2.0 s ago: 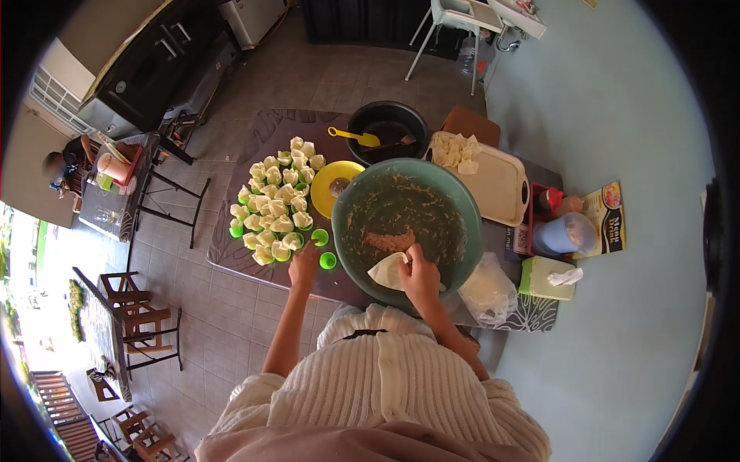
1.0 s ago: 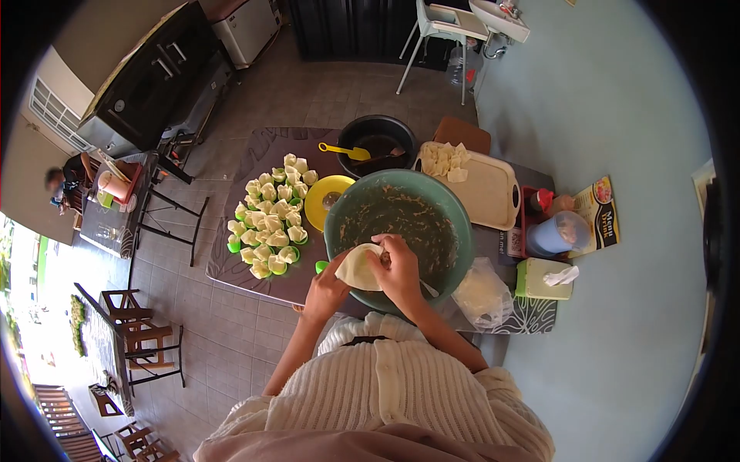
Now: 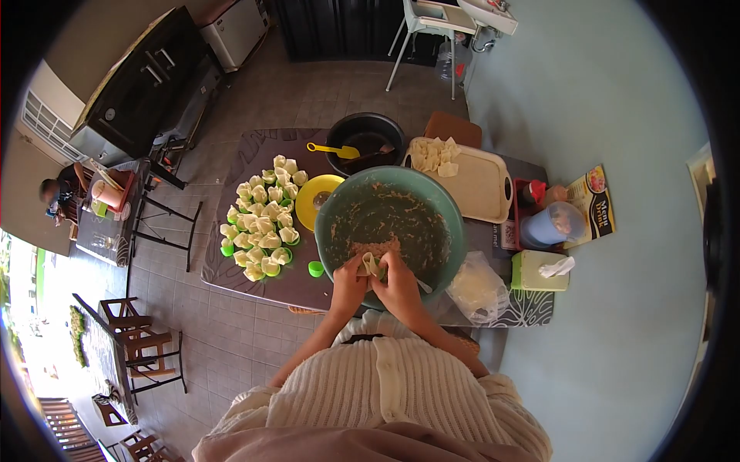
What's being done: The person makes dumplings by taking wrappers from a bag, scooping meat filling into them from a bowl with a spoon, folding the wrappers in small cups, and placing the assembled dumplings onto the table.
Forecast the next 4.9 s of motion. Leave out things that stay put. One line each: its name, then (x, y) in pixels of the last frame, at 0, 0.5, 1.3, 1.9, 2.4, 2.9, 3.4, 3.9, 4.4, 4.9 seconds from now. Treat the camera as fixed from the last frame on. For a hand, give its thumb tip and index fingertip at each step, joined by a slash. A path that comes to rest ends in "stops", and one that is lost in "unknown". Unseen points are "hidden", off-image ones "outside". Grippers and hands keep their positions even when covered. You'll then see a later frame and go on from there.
pale dumpling wrapper: (371, 266) (376, 266) (382, 270) (377, 281) (378, 281) (372, 278) (329, 260) (313, 254) (323, 256) (327, 255)
metal spoon: (422, 284) (422, 284) hidden hidden hidden (399, 262) (403, 257) (408, 252) (411, 248) (401, 251)
left hand: (366, 270)/(369, 258) (374, 265)/(373, 256) (377, 272)/(382, 260) (372, 275)/(375, 267) (373, 274)/(378, 266) (367, 272)/(375, 265) (324, 253)/(329, 248) (301, 245)/(313, 240) (308, 245)/(325, 245) (301, 243)/(329, 237)
right hand: (375, 275)/(384, 267) (387, 271)/(394, 263) (388, 276)/(395, 267) (383, 275)/(389, 268) (385, 275)/(388, 269) (395, 269)/(405, 263) (424, 269)/(424, 269) (428, 243)/(427, 243) (417, 247)/(423, 245) (417, 252)/(424, 259)

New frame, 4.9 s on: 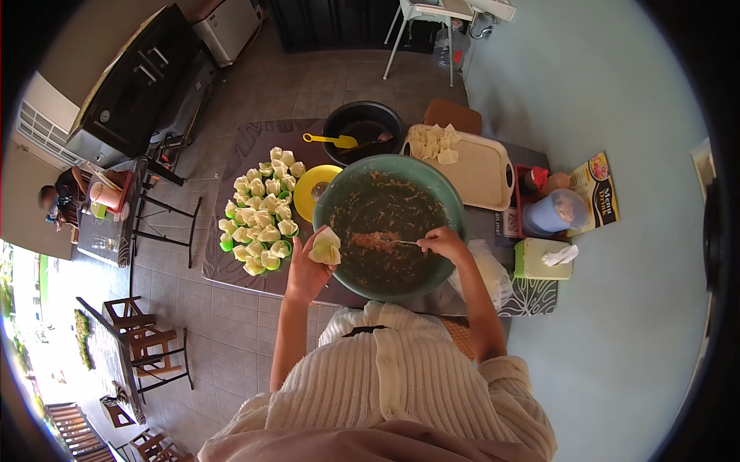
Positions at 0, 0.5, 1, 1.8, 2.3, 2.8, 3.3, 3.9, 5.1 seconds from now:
small green plastic cup: (325, 253) (361, 250) hidden hidden hidden hidden hidden hidden hidden
pale dumpling wrapper: (325, 247) (362, 243) (376, 252) stops
metal spoon: (401, 241) (405, 226) (409, 251) (414, 251) (412, 252) (407, 254) (409, 254) (410, 256) hidden
left hand: (298, 237)/(327, 229) (341, 241)/(358, 230) (355, 243)/(380, 235) (356, 240)/(381, 227) (351, 237)/(378, 227) (353, 234)/(377, 228) (351, 235)/(376, 229) (351, 233)/(375, 227) (357, 236)/(376, 232)
right hand: (418, 242)/(425, 249) (442, 237)/(444, 240) (443, 258)/(454, 251) (449, 266)/(462, 265) (446, 266)/(459, 263) (442, 267)/(452, 262) (445, 274)/(453, 268) (446, 274)/(455, 268) (386, 274)/(385, 255)

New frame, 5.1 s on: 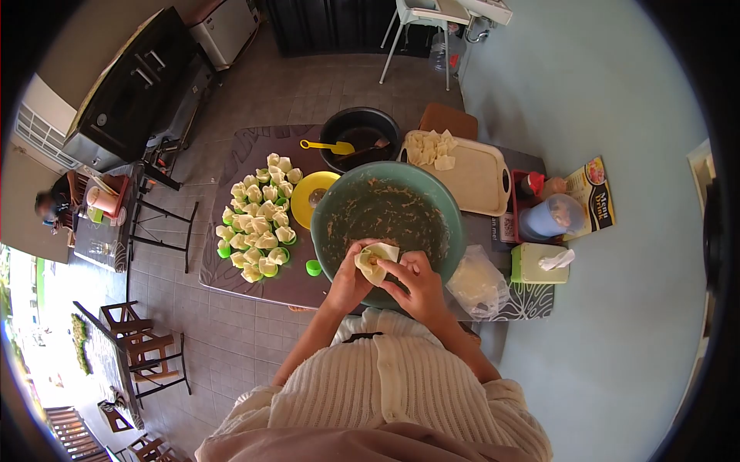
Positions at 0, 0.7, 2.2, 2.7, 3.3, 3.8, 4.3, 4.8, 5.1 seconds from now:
small green plastic cup: hidden hidden (322, 256) (289, 275) stops
pale dumpling wrapper: (376, 261) (373, 257) (320, 252) (287, 272) stops
left hand: (356, 245)/(375, 241) (378, 262)/(382, 245) (320, 254)/(322, 244) (290, 270)/(285, 270) (308, 271)/(301, 268) (315, 274)/(308, 274) (315, 269)/(312, 276) (317, 265)/(313, 273) (310, 265)/(307, 271)
right hand: (385, 283)/(384, 264) (386, 260)/(399, 234) (393, 267)/(404, 237) (412, 260)/(423, 236) (410, 267)/(412, 254) (419, 263)/(419, 264) (430, 273)/(432, 273) (481, 294)/(483, 290) (475, 289)/(487, 282)

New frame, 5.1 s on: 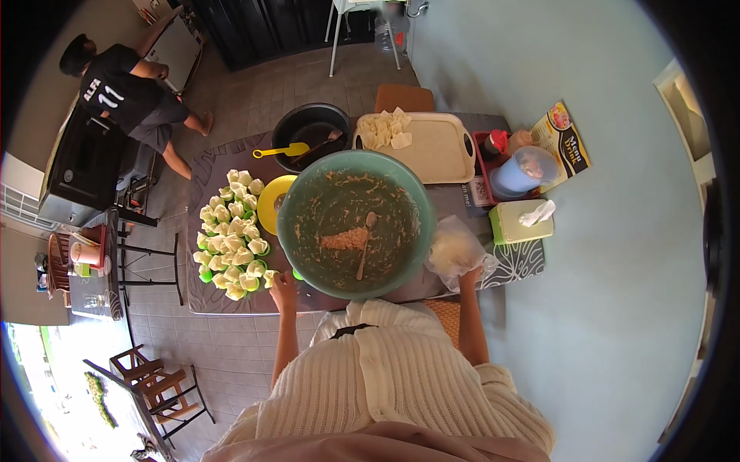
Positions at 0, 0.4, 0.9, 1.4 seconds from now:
pale dumpling wrapper: hidden hidden (436, 259) (370, 258)
left hand: (288, 271)/(286, 277) (270, 266)/(270, 269) (345, 241)/(362, 237) (359, 257)/(359, 234)
right hand: (460, 260)/(471, 250) (487, 260)/(486, 261) (488, 234)/(481, 236) (400, 251)/(393, 249)

